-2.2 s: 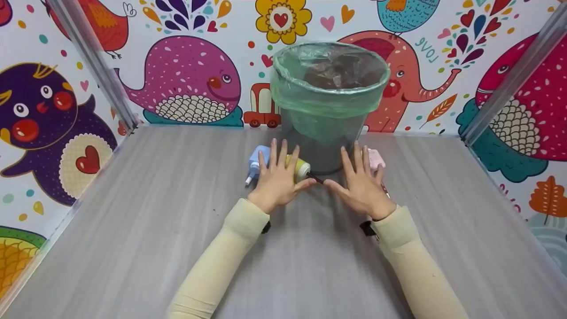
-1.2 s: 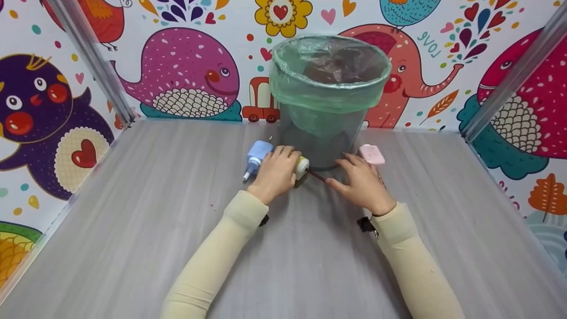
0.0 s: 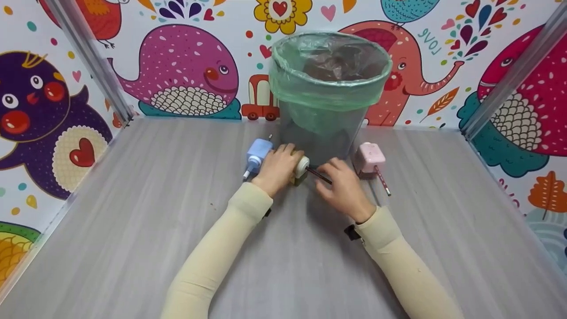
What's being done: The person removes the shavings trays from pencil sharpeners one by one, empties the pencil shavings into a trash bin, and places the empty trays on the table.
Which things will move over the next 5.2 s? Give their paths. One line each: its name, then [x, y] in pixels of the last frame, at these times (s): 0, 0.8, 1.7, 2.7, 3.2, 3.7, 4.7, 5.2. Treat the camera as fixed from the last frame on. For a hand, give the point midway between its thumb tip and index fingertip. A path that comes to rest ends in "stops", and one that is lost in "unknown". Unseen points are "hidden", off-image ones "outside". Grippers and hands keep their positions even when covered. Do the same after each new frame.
red and black striped pencil: [324, 178] [333, 169] stops
right hand: [316, 181] [313, 191] [314, 200] [307, 194] [299, 187] stops

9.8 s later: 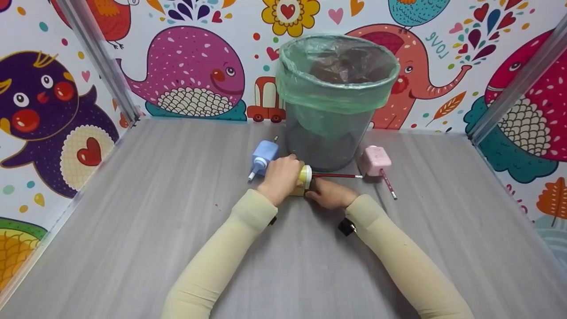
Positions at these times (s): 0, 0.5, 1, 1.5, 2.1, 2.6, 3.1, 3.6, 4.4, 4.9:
clear yellowish shavings tray: hidden hidden hidden hidden [312, 187] [316, 186] [319, 188] [322, 191] [326, 189] [329, 181]
right hand: [308, 194] [308, 195] [308, 195] [309, 198] [313, 197] [322, 195] [325, 194] [327, 195] [332, 196] [332, 186]

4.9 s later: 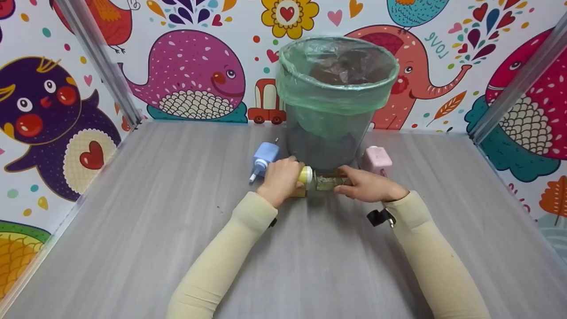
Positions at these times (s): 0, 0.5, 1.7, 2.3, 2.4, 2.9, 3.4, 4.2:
clear yellowish shavings tray: [330, 182] [330, 171] [328, 167] [333, 153] [334, 146] [354, 110] [366, 76] [372, 64]
right hand: [334, 187] [335, 179] [333, 170] [339, 155] [341, 149] [365, 115] [376, 79] [370, 63]

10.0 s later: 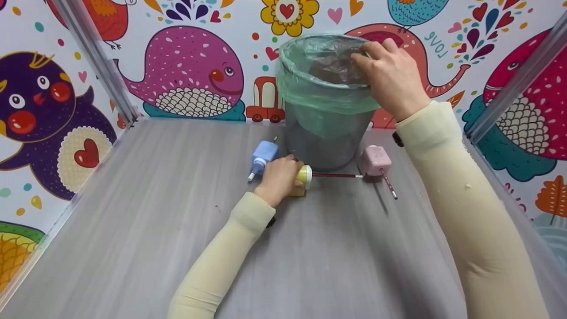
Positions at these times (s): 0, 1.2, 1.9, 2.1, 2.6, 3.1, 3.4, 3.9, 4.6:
clear yellowish shavings tray: [361, 63] [359, 67] [358, 68] [359, 67] [363, 65] [380, 64] [386, 64] [384, 66] [371, 99]
right hand: [359, 67] [354, 72] [354, 73] [356, 73] [361, 69] [383, 65] [386, 66] [383, 71] [376, 108]

